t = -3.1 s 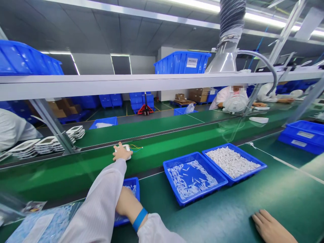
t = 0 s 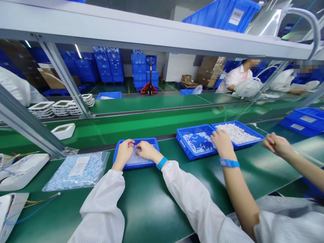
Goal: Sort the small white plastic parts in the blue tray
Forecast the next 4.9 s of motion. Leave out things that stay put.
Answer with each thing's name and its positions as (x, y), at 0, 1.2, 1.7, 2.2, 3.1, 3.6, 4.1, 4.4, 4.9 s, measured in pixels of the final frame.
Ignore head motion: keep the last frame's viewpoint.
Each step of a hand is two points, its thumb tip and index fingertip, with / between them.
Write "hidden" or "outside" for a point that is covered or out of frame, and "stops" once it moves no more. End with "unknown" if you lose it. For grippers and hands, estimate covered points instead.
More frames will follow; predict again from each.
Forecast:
small white plastic part: (135, 146) (138, 141) (138, 144) (138, 141) (136, 143) (141, 137) hidden hidden hidden
left hand: (130, 146)/(135, 143) (137, 142)/(139, 143) (137, 145)/(139, 147) (137, 142)/(139, 144) (134, 143)/(138, 145) (138, 147)/(140, 146) (137, 150)/(139, 149) (138, 154)/(140, 154) (137, 147)/(139, 149)
right hand: (137, 150)/(136, 149) (138, 138)/(138, 141) (138, 142)/(141, 145) (137, 139)/(140, 142) (137, 141)/(137, 144) (141, 134)/(142, 138) unknown

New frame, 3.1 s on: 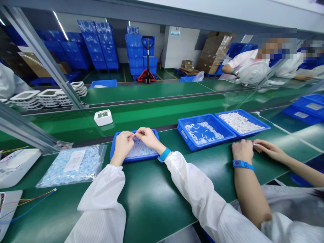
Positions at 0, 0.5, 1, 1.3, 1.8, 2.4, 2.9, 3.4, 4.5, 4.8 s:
small white plastic part: (135, 135) (140, 130) hidden hidden hidden hidden hidden hidden hidden hidden
left hand: (133, 136)/(137, 138) (137, 139)/(139, 138) (136, 143)/(138, 141) (137, 147)/(139, 147) (136, 140)/(138, 141) (134, 139)/(136, 138) (136, 137)/(137, 138) (136, 137)/(138, 137) (135, 137)/(138, 138) (136, 134)/(138, 133)
right hand: (136, 134)/(136, 137) (140, 126)/(141, 130) unknown

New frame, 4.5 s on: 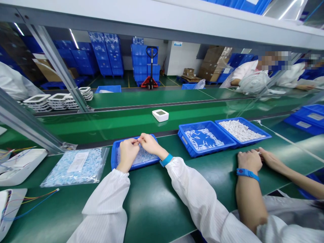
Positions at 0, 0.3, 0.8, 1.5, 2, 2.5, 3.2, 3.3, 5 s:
right hand: (139, 139)/(141, 142) (140, 134)/(143, 138) (138, 136)/(142, 139) (138, 135)/(140, 138) (138, 136)/(140, 138) (139, 136)/(142, 140) (138, 135)/(140, 137) (138, 135)/(139, 136) (152, 141)/(152, 141)

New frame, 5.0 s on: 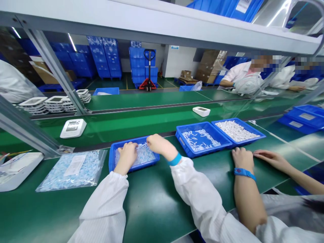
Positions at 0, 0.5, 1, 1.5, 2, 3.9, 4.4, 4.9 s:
left hand: (134, 149)/(138, 147) (139, 143)/(141, 140) (264, 156)/(272, 158) (261, 158)/(263, 151) (257, 157)/(261, 153) unknown
right hand: (150, 142)/(150, 143) (141, 147)/(140, 145) (143, 149)/(142, 146) (142, 148)/(141, 147) (142, 148)/(141, 147) (141, 150)/(141, 148) (136, 148)/(136, 146) unknown

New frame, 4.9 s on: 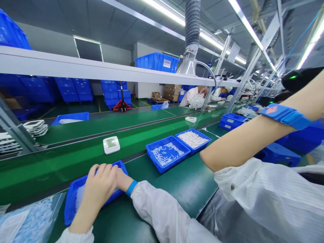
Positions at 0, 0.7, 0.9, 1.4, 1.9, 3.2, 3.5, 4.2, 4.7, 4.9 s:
left hand: (114, 177)/(118, 175) (97, 179)/(99, 181) (97, 180)/(98, 182) (97, 175)/(99, 178) (99, 172)/(101, 168) (99, 173)/(99, 176) (102, 173)/(103, 173) stops

